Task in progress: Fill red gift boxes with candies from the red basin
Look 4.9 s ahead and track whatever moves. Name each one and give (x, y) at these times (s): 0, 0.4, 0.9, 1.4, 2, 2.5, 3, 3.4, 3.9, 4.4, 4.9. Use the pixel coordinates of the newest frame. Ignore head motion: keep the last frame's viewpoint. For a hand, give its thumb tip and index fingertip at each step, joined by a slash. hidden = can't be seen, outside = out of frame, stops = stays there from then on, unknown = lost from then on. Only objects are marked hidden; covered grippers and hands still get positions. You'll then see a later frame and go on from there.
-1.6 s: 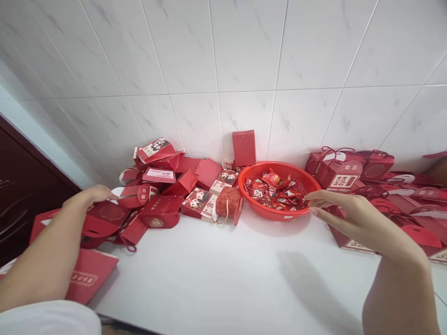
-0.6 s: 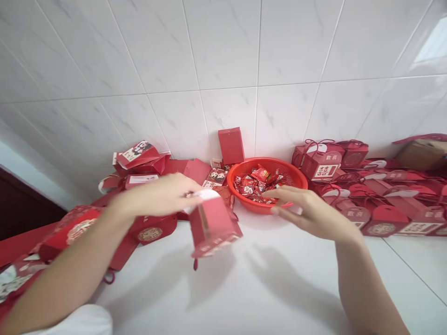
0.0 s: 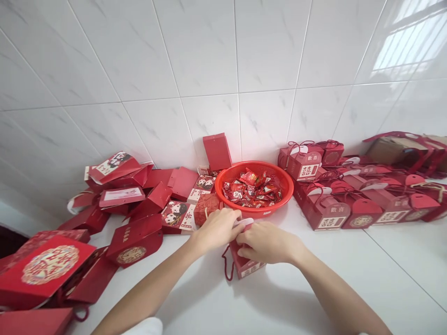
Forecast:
red gift box with cord handles: (247, 256) (252, 252) (249, 251) (248, 248) stops
left hand: (245, 223)/(235, 229) (241, 226)/(241, 217) (239, 240)/(253, 224) (226, 254)/(238, 218) (227, 245)/(238, 228) (246, 189)/(248, 188) (261, 203)/(269, 191) (261, 189)/(266, 187) (268, 180)/(273, 177) (246, 203)/(254, 199) (256, 177)/(254, 183)
right hand: (244, 249)/(249, 255) (259, 247)/(256, 242) (265, 252)/(262, 232) (263, 244)/(267, 228) (267, 224)/(273, 218) (263, 184)/(265, 184) (273, 175)/(276, 173) (274, 176)/(277, 173) (269, 175)/(274, 173) stops

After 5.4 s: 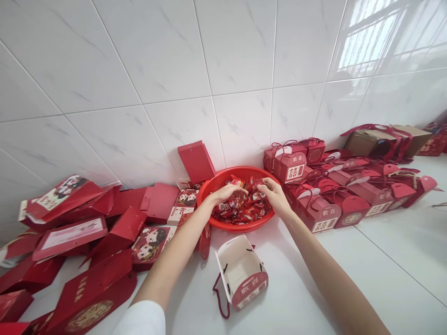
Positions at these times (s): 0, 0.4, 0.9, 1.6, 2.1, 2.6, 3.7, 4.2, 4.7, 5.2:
left hand: (241, 189)/(245, 195) (234, 207)/(232, 205) (236, 193)/(236, 199) (246, 188)/(249, 187) (234, 186)/(234, 180) (231, 185)/(237, 187) (240, 196)/(242, 194) (232, 199)/(235, 193) (238, 203)/(235, 200) (245, 195)/(243, 194)

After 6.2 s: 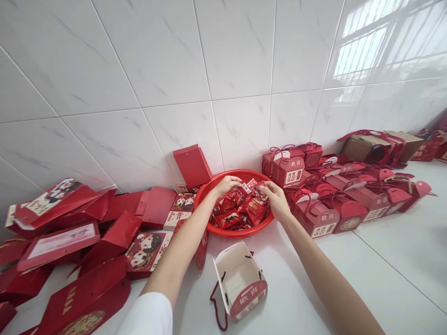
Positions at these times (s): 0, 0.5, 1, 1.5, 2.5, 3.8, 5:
handful of red wrapped candies: (257, 191) (260, 188) (260, 190) (260, 190) (257, 190) (254, 192) (256, 201)
left hand: (243, 186)/(244, 185) (248, 184)/(249, 183) (229, 199)/(232, 196) (235, 199)/(235, 196) (246, 183)/(246, 185) (237, 217)/(239, 209) (233, 256)/(235, 248)
right hand: (259, 185)/(260, 188) (263, 183)/(263, 184) (261, 184)/(262, 186) (259, 185)/(261, 187) (258, 187)/(260, 186) (255, 188)/(257, 190) (265, 193)/(265, 189)

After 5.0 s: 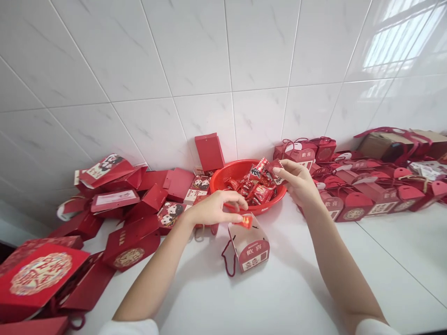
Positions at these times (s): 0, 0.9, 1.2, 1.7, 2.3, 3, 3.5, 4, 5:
handful of red wrapped candies: (265, 174) (245, 215) (244, 225) (240, 239) (240, 239) hidden hidden hidden hidden
left hand: (243, 217)/(245, 213) (232, 219)/(235, 220) (232, 219)/(242, 221) (227, 225)/(237, 218) (238, 225)/(235, 220) (239, 229)/(246, 206) (240, 242)/(245, 233) (241, 242)/(246, 230) unknown
right hand: (273, 169)/(274, 168) (245, 209)/(241, 209) (243, 211)/(240, 213) (252, 222)/(252, 221) (255, 245)/(244, 232) (255, 240)/(252, 238) (255, 241)/(265, 234) (258, 244)/(268, 239) (257, 222)/(251, 221)

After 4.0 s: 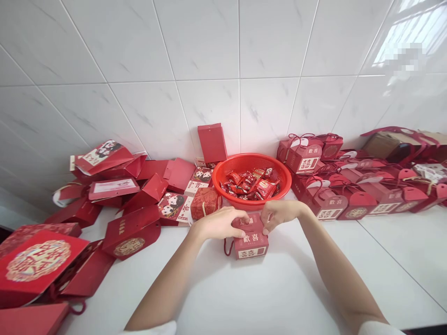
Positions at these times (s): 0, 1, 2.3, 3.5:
red gift box with cord handles: (250, 237) (248, 237) (269, 234) (339, 209)
right hand: (262, 238)/(271, 234) (266, 217)/(257, 216) (267, 211)/(271, 214) (368, 169)/(384, 167)

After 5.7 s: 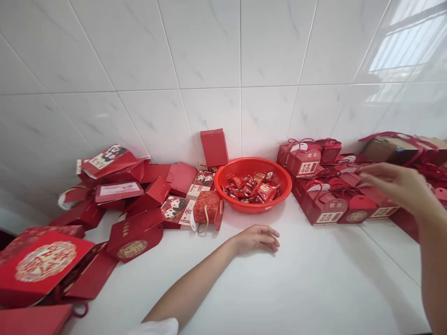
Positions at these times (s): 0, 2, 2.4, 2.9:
red gift box with pink picture panel: (119, 194) (105, 198) (212, 227) (246, 225)
left hand: (276, 242)/(278, 238) (73, 196)/(73, 190) (206, 201)/(209, 203) (246, 206)/(245, 217)
right hand: (359, 174)/(359, 175) (244, 294)/(241, 300) (250, 254)/(247, 231) (258, 235)/(258, 220)

